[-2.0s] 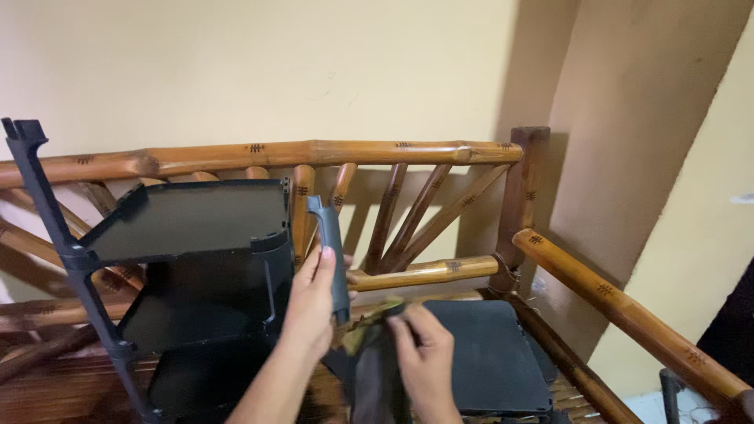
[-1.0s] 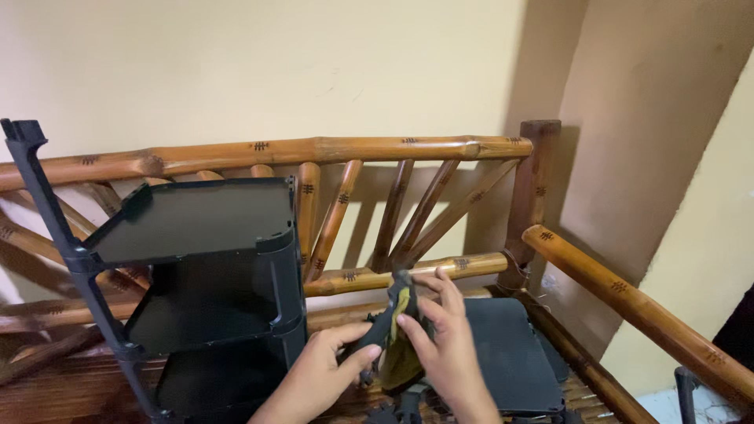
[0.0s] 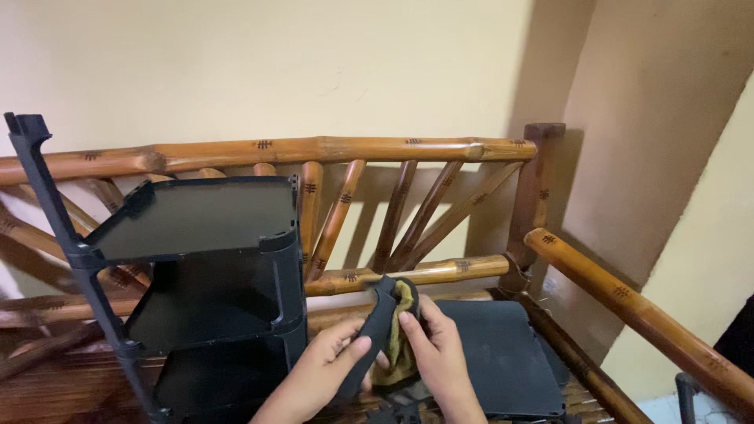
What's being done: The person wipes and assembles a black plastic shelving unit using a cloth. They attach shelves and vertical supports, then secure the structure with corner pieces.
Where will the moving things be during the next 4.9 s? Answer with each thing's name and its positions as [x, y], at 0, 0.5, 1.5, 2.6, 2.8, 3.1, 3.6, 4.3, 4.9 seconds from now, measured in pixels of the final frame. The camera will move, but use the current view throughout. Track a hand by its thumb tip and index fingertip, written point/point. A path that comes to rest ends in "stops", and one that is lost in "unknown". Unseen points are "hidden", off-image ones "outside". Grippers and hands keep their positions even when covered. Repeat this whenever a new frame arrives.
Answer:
black plastic support post: [372, 332] [370, 325] [374, 338] [380, 311] [371, 324] [380, 331] [373, 316] [364, 317] [365, 328]
olive and black cloth: [401, 342] [427, 330] [400, 348] [397, 337] [409, 333] [404, 347] [416, 327] [393, 362] [398, 351]
left hand: [371, 340]/[386, 329] [367, 331]/[367, 327] [378, 355]/[367, 337] [383, 323]/[371, 317] [366, 310]/[377, 324] [378, 321]/[376, 325] [380, 334]/[367, 279] [364, 338]/[384, 298] [365, 342]/[386, 307]
right hand: [402, 312]/[397, 299] [450, 296]/[432, 291] [410, 310]/[408, 314] [408, 309]/[409, 306] [441, 306]/[415, 300] [418, 304]/[404, 293] [442, 298]/[426, 291] [399, 322]/[399, 316] [413, 305]/[399, 304]

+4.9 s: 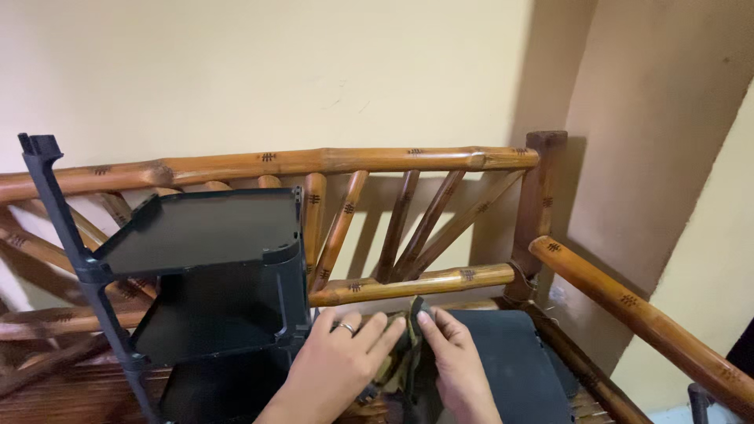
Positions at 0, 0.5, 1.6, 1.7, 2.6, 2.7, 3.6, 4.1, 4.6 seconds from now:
black plastic support post: [375, 336] [384, 327] [374, 326] [372, 323] [362, 299] [368, 303] [367, 304] [356, 293] [320, 317]
olive and black cloth: [409, 359] [423, 344] [396, 370] [396, 373] [367, 388] [380, 388] [371, 399] [348, 392] hidden
left hand: [375, 350]/[396, 315] [383, 349]/[385, 300] [366, 338]/[392, 306] [365, 337]/[392, 305] [362, 298]/[375, 267] [368, 302]/[379, 270] [370, 289]/[381, 293] [349, 265]/[368, 286] [311, 263]/[331, 280]
right hand: [423, 313]/[408, 312] [459, 310]/[435, 300] [416, 336]/[407, 329] [416, 343]/[409, 333] [388, 334]/[377, 318] [382, 345]/[371, 331] [369, 334]/[360, 323] [363, 337]/[351, 337] [353, 372]/[346, 322]

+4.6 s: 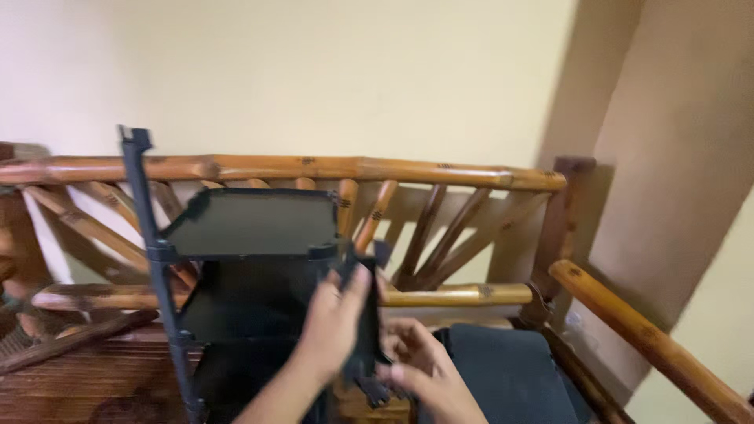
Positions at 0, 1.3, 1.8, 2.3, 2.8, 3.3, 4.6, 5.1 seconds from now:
black plastic support post: [364, 318] [350, 192] [355, 193] [353, 187] [347, 193] [342, 192] [336, 208] [334, 205]
left hand: [361, 268]/[375, 286] [193, 234]/[181, 229] stops
right hand: [388, 374]/[382, 327] [335, 213]/[343, 202] [342, 206]/[350, 204] [335, 214]/[346, 203] [326, 221]/[344, 198] [323, 220]/[344, 187] [324, 234]/[336, 219] [313, 181]/[339, 171]

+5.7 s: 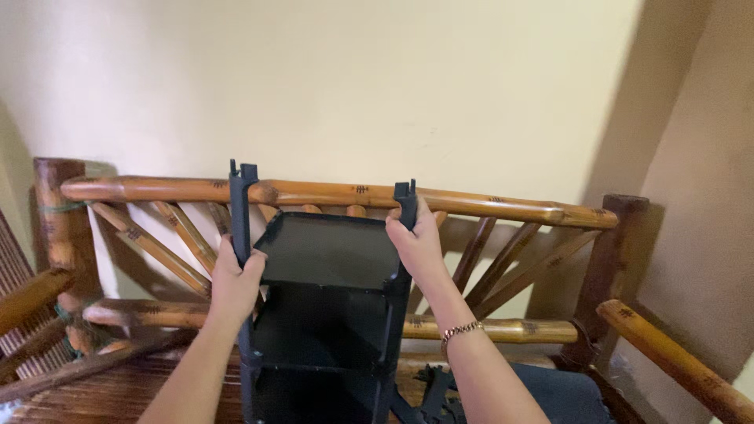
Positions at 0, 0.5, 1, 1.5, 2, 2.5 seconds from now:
black plastic shelving unit: [324, 324] [320, 331] [339, 339] [321, 323] [322, 330] [314, 350]
black plastic support post: [405, 230] [384, 231] [310, 262] [229, 235] [217, 233] [217, 233]
left hand: [260, 255]/[250, 249] [313, 258]/[232, 228] [328, 289]/[306, 268] [252, 266]/[237, 253] [364, 319]/[342, 272] [417, 287]/[380, 287]
right hand: [390, 219]/[396, 204] [360, 213]/[386, 212] [431, 285]/[445, 282] [396, 312]/[405, 274] [402, 318]/[405, 296] [463, 372]/[471, 365]

